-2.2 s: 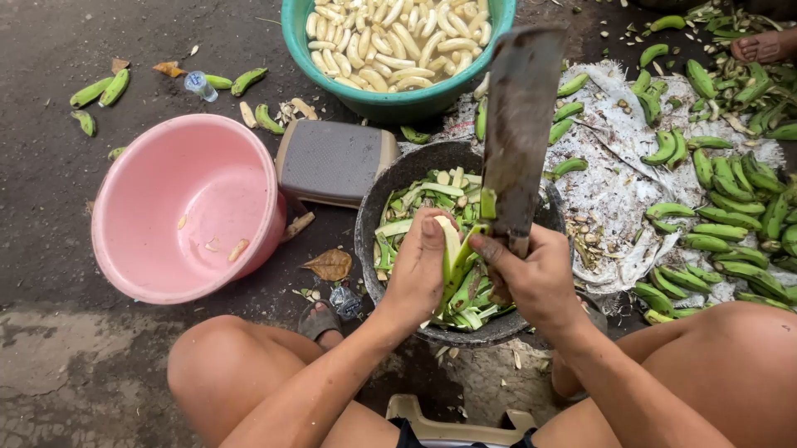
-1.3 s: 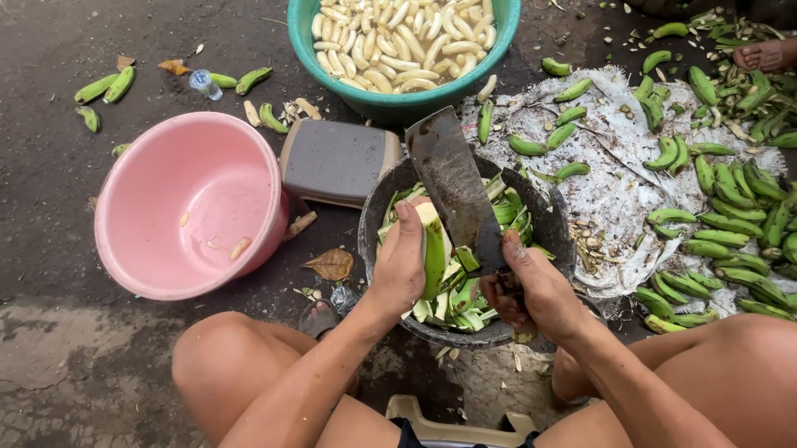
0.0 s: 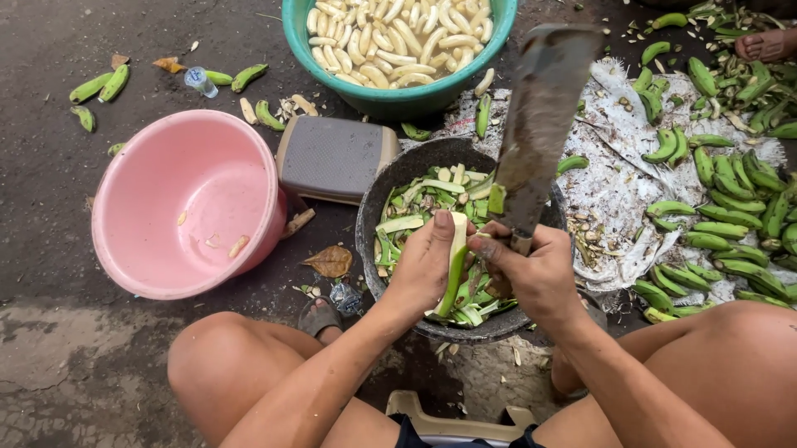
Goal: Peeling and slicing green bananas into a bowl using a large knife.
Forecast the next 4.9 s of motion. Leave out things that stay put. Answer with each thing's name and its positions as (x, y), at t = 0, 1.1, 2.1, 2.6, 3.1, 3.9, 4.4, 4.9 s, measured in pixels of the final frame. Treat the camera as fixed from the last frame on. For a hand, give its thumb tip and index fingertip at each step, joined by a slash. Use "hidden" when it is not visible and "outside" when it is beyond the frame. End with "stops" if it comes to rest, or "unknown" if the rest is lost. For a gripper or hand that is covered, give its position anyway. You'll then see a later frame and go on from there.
large cleaver knife: (538, 139) (410, 249) (595, 113) (628, 110) (621, 120) (597, 123) (501, 182) (456, 257)
partly peeled green banana: (453, 261) (413, 232) (452, 162) hidden hidden hidden hidden hidden
thick green banana: hidden hidden hidden hidden hidden (503, 202) (461, 267) (455, 290)
left hand: (441, 209)/(476, 237) (376, 190)/(430, 213) (398, 175)/(426, 179) (435, 254)/(452, 247) (489, 273)/(477, 248) (471, 191)/(456, 159) (483, 300)/(469, 276) (462, 316)/(466, 293)
right hand: (475, 239)/(481, 241) (463, 279)/(476, 280) (594, 185)/(561, 225) (599, 191)/(565, 191) (597, 181)/(568, 188) (559, 209)/(562, 211) (536, 248)/(526, 282) (502, 281)/(526, 307)

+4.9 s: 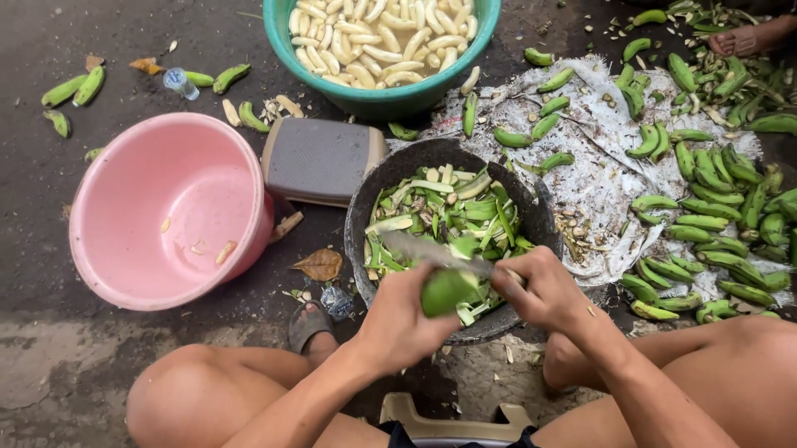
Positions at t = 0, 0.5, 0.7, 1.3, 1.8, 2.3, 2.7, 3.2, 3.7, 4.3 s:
large cleaver knife: (446, 256) (454, 266) (457, 267) (445, 253) (446, 236) (435, 250) (436, 257) (419, 241) (409, 223) (408, 237)
thick green banana: (446, 290) (375, 230) (380, 229) (376, 222) (375, 214) (359, 209) (361, 222) (355, 210) (352, 207) (376, 215)
left hand: (453, 316)/(456, 293) (400, 238)/(393, 207) (407, 237)/(393, 213) (383, 223)/(403, 206) (379, 218)/(396, 193) (381, 213)/(371, 168) (380, 226)/(371, 191) (352, 199)/(374, 178) (302, 187)/(334, 169) (335, 179)/(370, 173)
right hand: (492, 279)/(516, 304) (498, 308)/(493, 349) (497, 307)/(489, 347) (481, 283)/(493, 316) (510, 279)/(498, 316) (480, 298)/(469, 339) (476, 306)/(467, 348) (466, 267)/(478, 315) (456, 264)/(451, 326) (457, 263)/(480, 305)

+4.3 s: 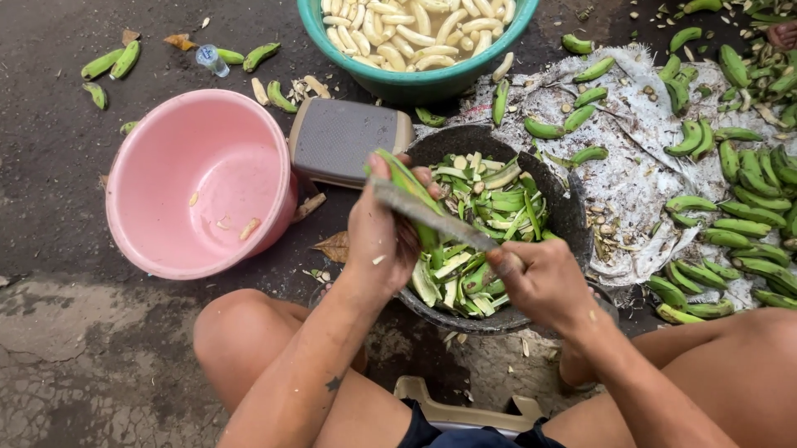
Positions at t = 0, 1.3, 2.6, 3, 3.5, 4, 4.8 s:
large cleaver knife: (438, 221) (499, 129) (467, 235) (460, 241) (458, 230) (458, 227) (442, 234)
thick green banana: (408, 197) (480, 225) (398, 201) (387, 204) (387, 191) (396, 190) (384, 172)
left hand: (370, 158)/(405, 154) (492, 207)/(484, 194) (409, 200)/(411, 161) (412, 214)/(406, 177) (415, 199)/(399, 161) (425, 194)/(411, 161) (371, 167)/(365, 141)
right hand: (488, 250)/(508, 294) (486, 242)/(500, 262) (535, 268)/(503, 296) (508, 284)/(480, 287) (509, 282)/(480, 324) (509, 278)/(487, 316) (491, 286)/(518, 318)

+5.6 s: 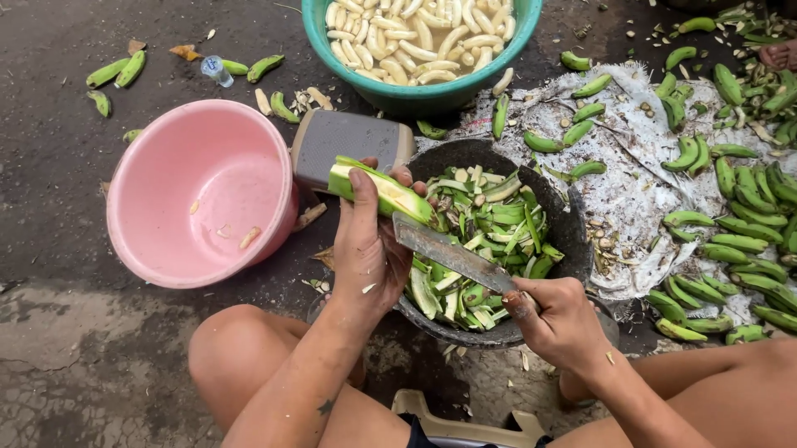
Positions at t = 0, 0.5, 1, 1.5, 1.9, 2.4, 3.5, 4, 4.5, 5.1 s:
large cleaver knife: (455, 255) (458, 267) (448, 255) (473, 235) (467, 237) (528, 193) (468, 259) (462, 242) (455, 239) (483, 231)
thick green banana: (381, 193) (385, 197) (374, 197) (408, 200) (426, 211) (408, 207) (416, 219) (421, 221) (419, 216) (414, 237)
left hand: (356, 175)/(373, 167) (356, 167)/(382, 164) (349, 181)/(365, 170) (392, 184)/(422, 159) (423, 202)/(446, 180) (408, 176)/(422, 177) (443, 224)/(442, 195) (426, 209)/(444, 193) (419, 197)/(435, 188) (421, 218)/(455, 169)
right hand: (508, 300)/(542, 326) (514, 303)/(483, 317) (492, 306)/(494, 342) (527, 275)/(492, 302) (515, 288)/(492, 305) (564, 255)/(505, 298) (510, 306)/(482, 348) (518, 286)/(491, 328) (498, 292)/(514, 338) (547, 261)/(532, 306)

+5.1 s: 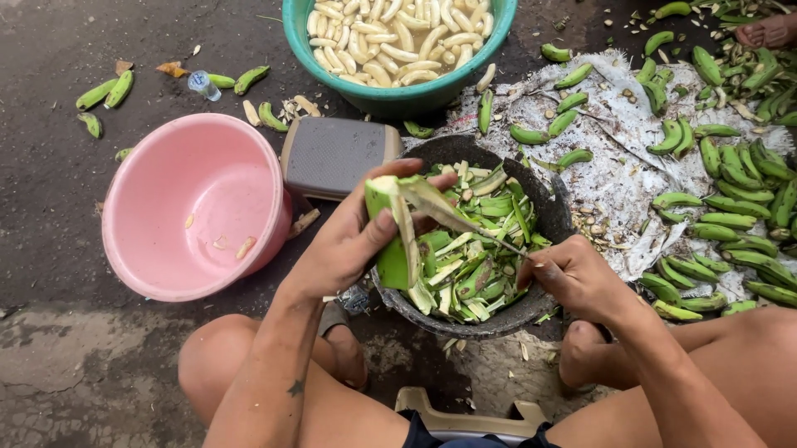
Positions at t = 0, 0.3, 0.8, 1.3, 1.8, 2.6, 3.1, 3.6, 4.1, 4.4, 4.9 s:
large cleaver knife: (467, 224) (503, 153) (442, 210) (473, 180) (545, 149) (423, 259) (475, 186) (436, 238) (466, 206) (461, 224) (444, 231)
thick green banana: (392, 231) (439, 238) (431, 257) (439, 257) (445, 221) (438, 246) (438, 254) (448, 220) (437, 227) (424, 221) (426, 225)
left hand: (395, 212)/(428, 163) (456, 213)/(450, 205) (435, 204)/(451, 223) (429, 205)/(451, 249) (436, 214)/(416, 205) (427, 224)/(444, 234) (416, 217)/(442, 226) (453, 240)/(454, 204) (437, 224)/(440, 206) (435, 219)/(432, 202) (442, 230)/(450, 214)
right hand: (529, 249)/(520, 294) (472, 253)/(480, 236) (487, 252)/(512, 269) (504, 226)/(527, 271) (495, 230)/(483, 224) (474, 290)/(506, 296) (516, 226)/(507, 290) (485, 269)/(518, 291) (512, 261)/(455, 298) (504, 275)/(451, 316) (494, 282)/(461, 323)

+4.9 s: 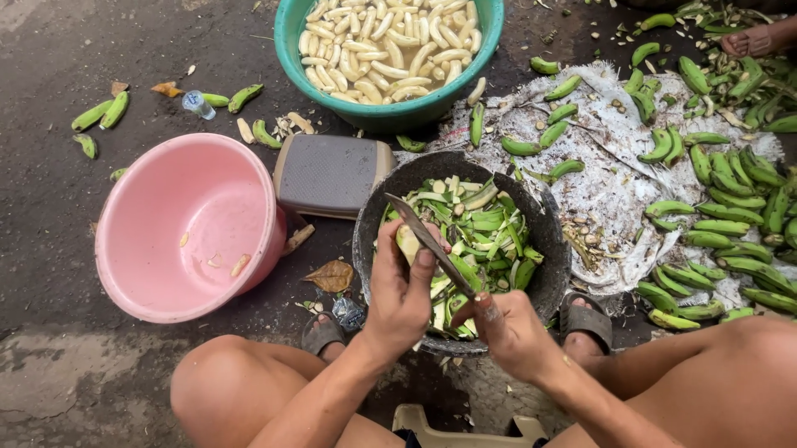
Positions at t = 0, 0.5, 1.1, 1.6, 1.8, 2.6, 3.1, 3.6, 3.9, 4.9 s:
large cleaver knife: (433, 249) (455, 255) (439, 255) (442, 261) (433, 259) (503, 192) (520, 159) (523, 156) (527, 154) (423, 270)
thick green banana: (412, 246) (387, 229) (363, 220) (358, 218) (362, 214) (416, 236) (458, 260) (457, 241) (462, 281) (433, 269)
left hand: (428, 252)/(436, 235) (368, 205)/(386, 188) (356, 212)/(373, 198) (328, 202)/(371, 178) (337, 197)/(367, 179) (424, 208)/(412, 207) (462, 241)/(460, 228) (458, 257)/(427, 246) (439, 250)/(464, 261) (445, 261)/(455, 238)
right hand: (483, 301)/(453, 341) (509, 292)/(471, 319) (490, 290)/(485, 325) (495, 282)/(477, 334) (488, 296)/(472, 336) (478, 291)/(471, 276) (481, 242)/(488, 267) (497, 235)/(478, 250) (493, 253)/(483, 239) (479, 302)/(500, 314)

